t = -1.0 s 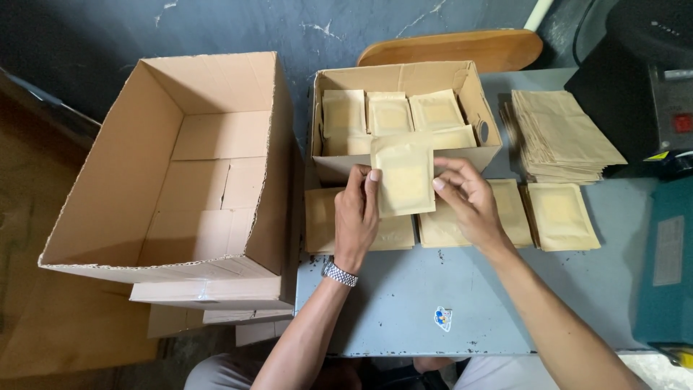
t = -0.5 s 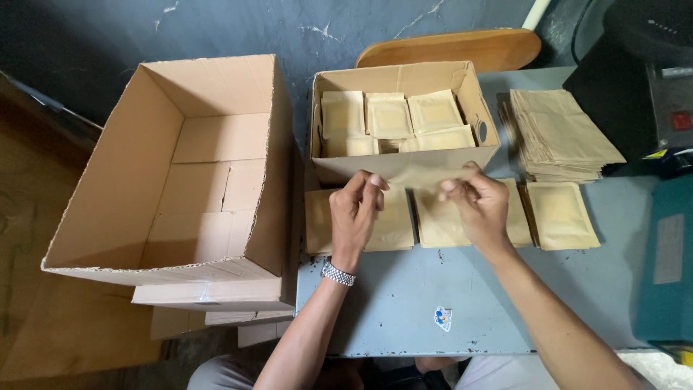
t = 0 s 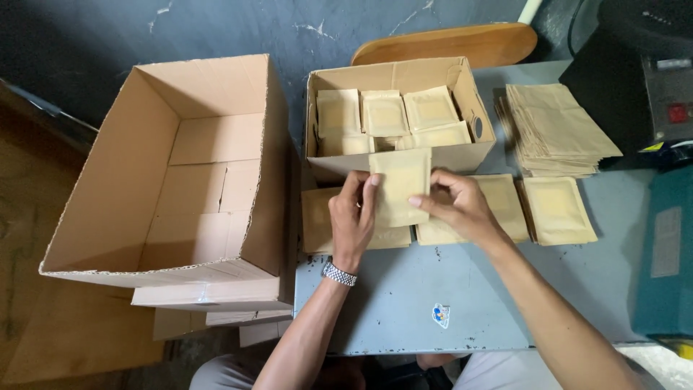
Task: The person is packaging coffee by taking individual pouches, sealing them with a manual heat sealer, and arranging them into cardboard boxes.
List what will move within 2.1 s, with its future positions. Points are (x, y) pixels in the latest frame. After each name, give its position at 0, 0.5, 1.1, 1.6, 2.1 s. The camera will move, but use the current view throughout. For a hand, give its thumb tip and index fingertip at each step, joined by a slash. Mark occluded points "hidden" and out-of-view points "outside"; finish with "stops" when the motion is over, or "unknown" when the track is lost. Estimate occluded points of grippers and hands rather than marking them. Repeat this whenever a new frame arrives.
tan paper coffee pouch: (401, 187) (417, 162) (450, 136) (396, 179) (442, 177)
left hand: (374, 181)/(377, 189) (405, 191)/(391, 165) (382, 175)/(387, 172) (374, 169)/(353, 144) (389, 187)/(388, 169)
right hand: (409, 199)/(415, 201) (423, 183)/(430, 188) (456, 154)/(458, 159) (415, 198)/(422, 163) (455, 163)/(457, 144)

